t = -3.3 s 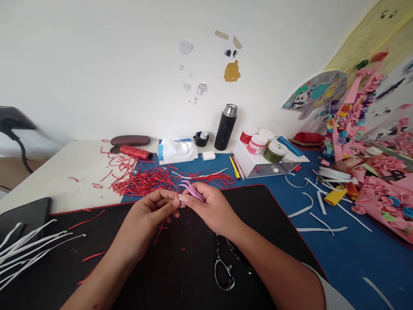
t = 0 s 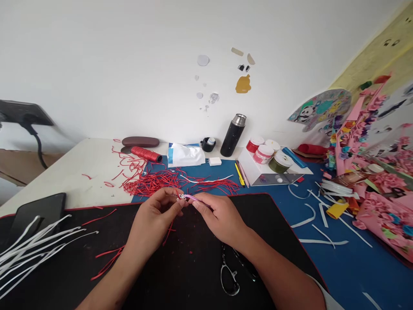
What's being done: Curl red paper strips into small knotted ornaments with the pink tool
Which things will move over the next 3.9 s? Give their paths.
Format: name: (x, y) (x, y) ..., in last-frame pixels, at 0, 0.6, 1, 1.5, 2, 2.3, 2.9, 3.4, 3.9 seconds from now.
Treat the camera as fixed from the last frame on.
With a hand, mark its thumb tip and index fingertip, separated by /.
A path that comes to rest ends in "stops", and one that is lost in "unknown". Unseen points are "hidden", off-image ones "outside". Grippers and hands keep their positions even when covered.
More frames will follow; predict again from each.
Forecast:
right hand: (193, 202)/(187, 206) (194, 203)/(191, 210) (194, 204)/(191, 210) (195, 205)/(188, 203) (194, 204)/(193, 212) (193, 206)/(193, 215) (192, 207)/(192, 214) stops

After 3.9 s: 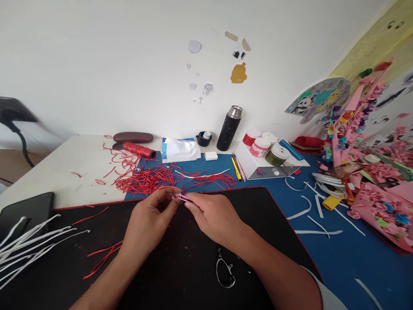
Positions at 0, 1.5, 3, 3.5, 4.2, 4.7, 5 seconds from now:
pink curved tweezers: (186, 199) (196, 193) (194, 190) stops
small red and white knotted ornament: (177, 195) (184, 200) stops
left hand: (181, 196)/(181, 193) (187, 204)/(187, 199) stops
right hand: (187, 204)/(185, 207) (188, 199)/(190, 203) (185, 197)/(191, 202) (185, 195)/(192, 202) stops

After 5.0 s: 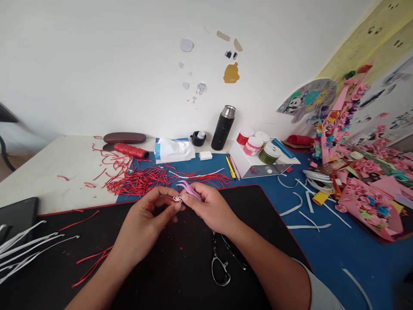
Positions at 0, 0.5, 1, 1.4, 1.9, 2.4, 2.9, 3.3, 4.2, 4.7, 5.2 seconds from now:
pink curved tweezers: (190, 189) (189, 185) (185, 188) (182, 189) (180, 196) (181, 196) (179, 196) (180, 196) (180, 197) (181, 197) (183, 195)
small red and white knotted ornament: (177, 199) (172, 195) (169, 193) stops
left hand: (184, 202)/(179, 198) (179, 197)/(177, 190) (176, 194)/(173, 190) (175, 193)/(172, 190) (176, 194)/(172, 191) (178, 195)/(175, 194) (176, 197)/(174, 194) (175, 198)/(174, 195) (175, 199)/(174, 195) stops
right hand: (178, 194)/(183, 201) (184, 188)/(179, 196) (181, 192)/(175, 200) (180, 194)/(176, 203) (178, 199)/(181, 212) (179, 198)/(185, 212) (181, 199)/(185, 212) (181, 201)/(186, 213) (178, 200)/(185, 213) (179, 201)/(182, 213) (181, 198)/(186, 211)

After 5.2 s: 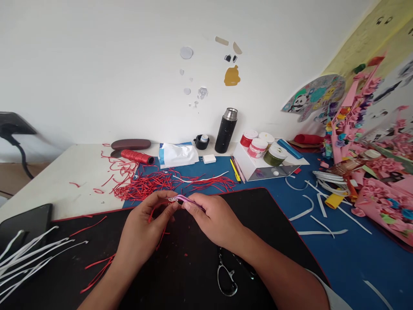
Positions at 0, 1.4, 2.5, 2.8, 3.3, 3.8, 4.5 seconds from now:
right hand: (184, 203)/(190, 216) (183, 205)/(191, 220) (183, 206)/(189, 219) (183, 207)/(182, 217) stops

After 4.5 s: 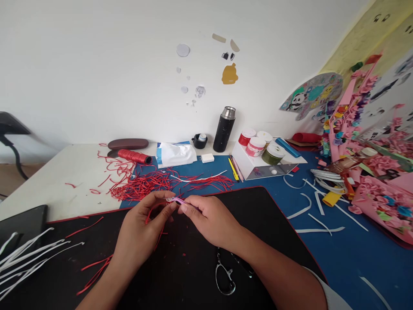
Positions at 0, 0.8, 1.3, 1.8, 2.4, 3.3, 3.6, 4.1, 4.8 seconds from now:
right hand: (181, 206)/(178, 216) (181, 204)/(179, 214) (182, 202)/(185, 216) (181, 203)/(182, 214) (181, 206)/(178, 215) (181, 205)/(179, 215) (180, 205)/(181, 217) (182, 204)/(187, 218) (182, 205)/(188, 218)

